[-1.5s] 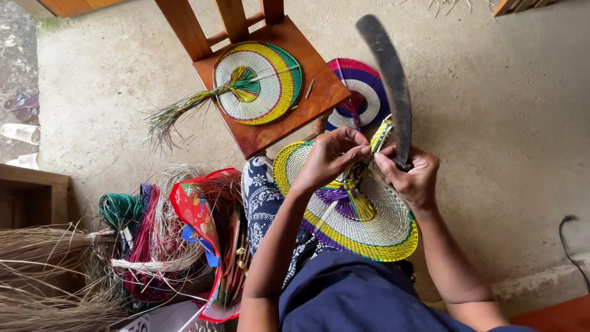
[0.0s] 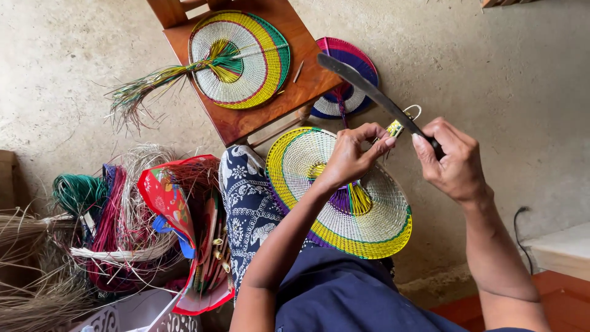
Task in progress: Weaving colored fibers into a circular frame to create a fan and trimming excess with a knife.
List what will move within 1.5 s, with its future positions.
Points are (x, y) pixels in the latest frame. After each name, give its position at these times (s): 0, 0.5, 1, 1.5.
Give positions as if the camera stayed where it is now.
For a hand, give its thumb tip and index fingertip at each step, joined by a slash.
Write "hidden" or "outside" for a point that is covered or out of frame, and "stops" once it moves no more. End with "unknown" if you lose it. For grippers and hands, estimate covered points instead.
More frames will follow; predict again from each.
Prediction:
curved black knife: (385, 103) (373, 104) (369, 96) (399, 70)
left hand: (393, 142)/(386, 146) (395, 143)/(391, 141) (393, 144)/(389, 148) (353, 153)/(353, 148)
right hand: (418, 136)/(422, 140) (414, 132)/(413, 128) (407, 130)/(408, 132) (396, 118)/(398, 116)

